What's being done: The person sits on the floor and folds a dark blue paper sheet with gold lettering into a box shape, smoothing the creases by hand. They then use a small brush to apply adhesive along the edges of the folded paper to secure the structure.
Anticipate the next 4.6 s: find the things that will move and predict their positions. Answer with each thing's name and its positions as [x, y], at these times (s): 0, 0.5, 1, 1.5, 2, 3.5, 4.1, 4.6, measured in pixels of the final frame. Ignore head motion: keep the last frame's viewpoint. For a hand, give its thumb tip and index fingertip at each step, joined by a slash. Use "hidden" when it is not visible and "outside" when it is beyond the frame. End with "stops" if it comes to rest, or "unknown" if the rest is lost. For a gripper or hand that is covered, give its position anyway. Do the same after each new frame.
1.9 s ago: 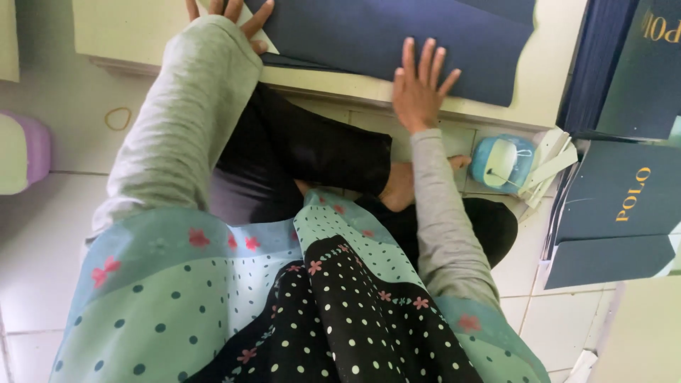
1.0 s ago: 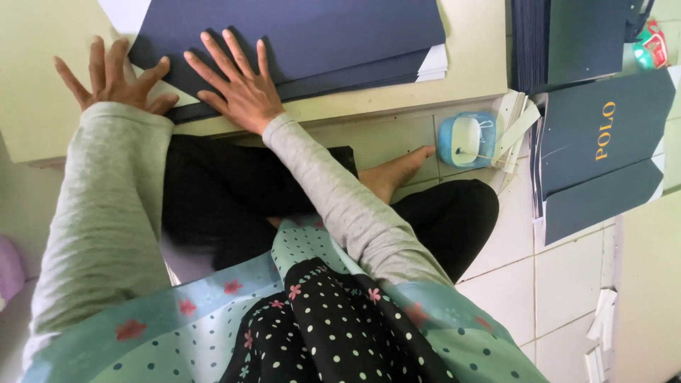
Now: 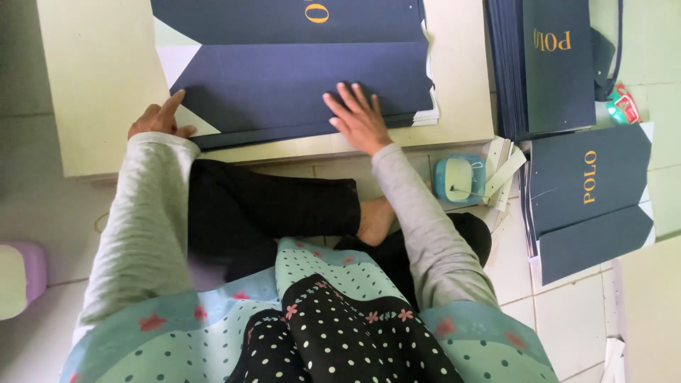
folded dark blue POLO paper bag: [298, 37] [300, 38] [273, 47] [279, 49] [285, 46] [275, 52] [273, 41] [272, 46]
left hand: [193, 134]/[184, 97] [178, 116]/[177, 99] [295, 97]/[293, 67] [297, 96]/[295, 61] [295, 96]/[289, 59] [282, 97]/[276, 65] [290, 103]/[284, 64] [292, 101]/[286, 65]
right hand: [335, 118]/[329, 95] [316, 121]/[300, 113] [287, 166]/[278, 163] [279, 131]/[272, 122] outside unknown

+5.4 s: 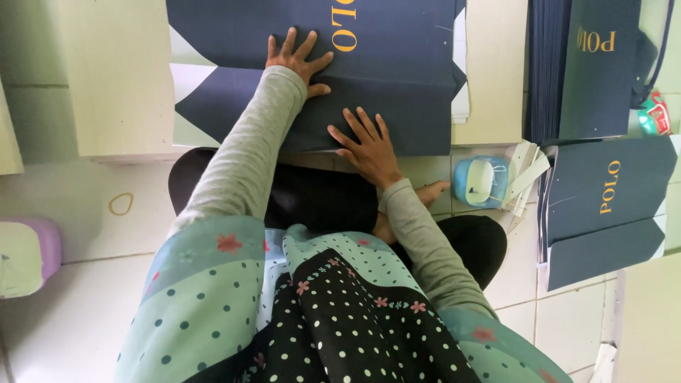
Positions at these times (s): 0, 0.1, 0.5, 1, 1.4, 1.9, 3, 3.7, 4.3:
folded dark blue POLO paper bag: [317, 43] [317, 40] [320, 45] [324, 60] [331, 65] [334, 62] [336, 49] [344, 50] [323, 50]
left hand: [328, 89]/[328, 52] [327, 87]/[328, 58] [327, 80]/[333, 64] [317, 106]/[334, 78] [247, 110]/[269, 84] [226, 96]/[232, 68] [216, 81]/[225, 61] [237, 90]/[233, 59] [297, 96]/[316, 80]
right hand: [336, 153]/[331, 126] [336, 155]/[332, 126] [340, 132]/[333, 113] [355, 108]/[347, 81] [355, 108]/[342, 91] [353, 107]/[340, 90] [359, 92]/[345, 79] [358, 91]/[347, 79] [387, 94]/[377, 79]

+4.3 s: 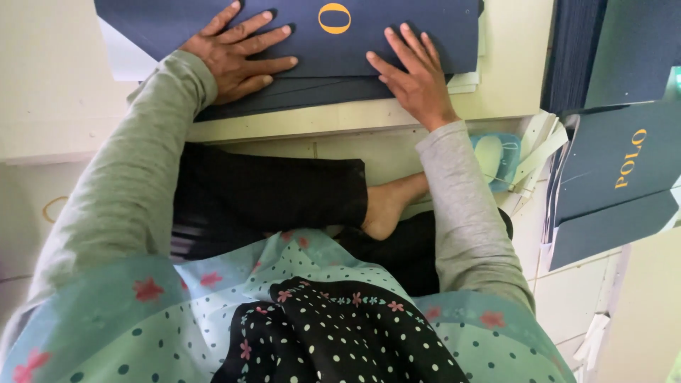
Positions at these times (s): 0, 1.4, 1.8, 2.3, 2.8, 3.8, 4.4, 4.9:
folded dark blue POLO paper bag: [298, 19] [302, 27] [312, 19] [313, 8] outside [292, 1] outside [286, 1]
left hand: [267, 82]/[290, 60] [258, 81]/[275, 54] [171, 71]/[174, 32] [175, 70]/[179, 32] [174, 76]/[183, 42] outside outside outside
right hand: [381, 75]/[368, 57] [361, 40]/[378, 10] [363, 43]/[387, 12] [207, 54]/[202, 14] [386, 69]/[402, 41] [296, 105]/[271, 88] [301, 116]/[268, 95] outside

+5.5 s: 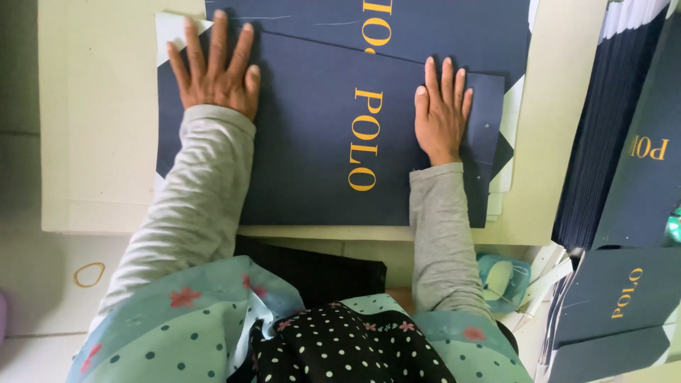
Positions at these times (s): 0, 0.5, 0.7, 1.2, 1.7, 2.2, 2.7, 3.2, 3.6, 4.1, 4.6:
folded dark blue POLO paper bag: [328, 133] [345, 131] [342, 131] [357, 137] [359, 139] [360, 142] [351, 143] [346, 142] [345, 138] [345, 144] [349, 144]
left hand: [252, 65]/[247, 22] [247, 69]/[229, 25] [244, 71]/[227, 27] [249, 77]/[232, 35] [249, 80]/[231, 41] [250, 82]/[232, 42] [251, 83]/[233, 44] [256, 81]/[233, 42] stops
right hand: [418, 89]/[429, 59] [423, 98]/[440, 69] [450, 98]/[468, 73] [514, 113]/[529, 97] [516, 118]/[540, 96] [531, 121]/[535, 115] [506, 114]/[532, 91] [427, 100]/[442, 73] [462, 100]/[481, 78] [451, 124]/[470, 106] [497, 117]/[496, 110]

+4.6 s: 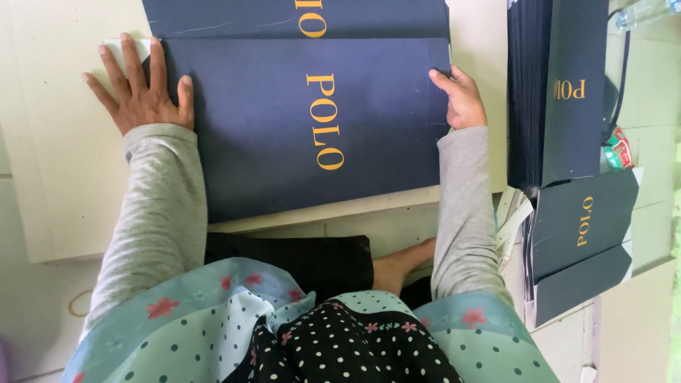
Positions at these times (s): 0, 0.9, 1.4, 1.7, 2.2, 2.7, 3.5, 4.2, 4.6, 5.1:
folded dark blue POLO paper bag: [295, 124] [289, 123] [292, 126] [289, 119] [292, 113] [294, 117] [294, 134] [310, 153] [420, 128] [540, 165]
left hand: [185, 76]/[153, 37] [182, 73]/[150, 35] [183, 78]/[152, 39] [156, 70]/[128, 34] [158, 64]/[131, 25] [161, 70]/[140, 30] [164, 181]/[146, 170] [175, 160]/[169, 139] [340, 146]/[327, 138] [480, 120]/[477, 111]
right hand: [435, 76]/[433, 69] [415, 78]/[431, 66] [420, 78]/[437, 56] [415, 85]/[408, 44] [339, 62]/[366, 32] [230, 69]/[224, 34] [421, 163]/[429, 155] [438, 199]/[442, 186] [515, 235]/[524, 231] [563, 243]/[570, 244]

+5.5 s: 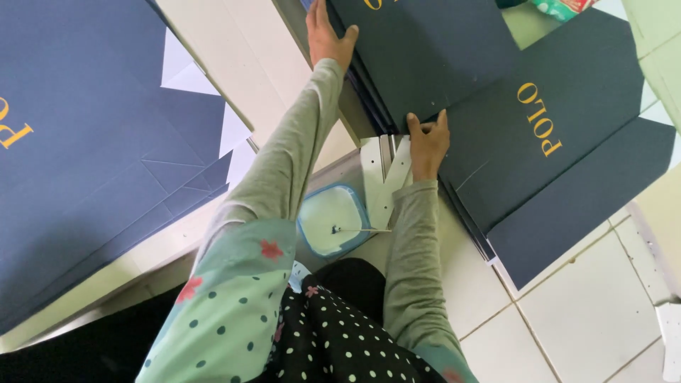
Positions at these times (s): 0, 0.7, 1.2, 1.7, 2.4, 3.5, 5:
folded dark blue POLO paper bag: [426, 37] [403, 9] stops
flat dark blue POLO paper sheet: [69, 138] [69, 138] [58, 137] [45, 124] [38, 163] [475, 154] [440, 151]
left hand: [353, 28]/outside [276, 142]/[252, 102] [43, 240]/[12, 234] [46, 227]/[21, 224] outside [357, 153]/[350, 144] [88, 220]/[59, 199]
right hand: [412, 116]/[444, 109] [370, 129]/[379, 112] [173, 188]/[194, 167] [153, 182]/[168, 173] [187, 210]/[218, 171] [535, 220]/[554, 209] [243, 143]/[245, 116]

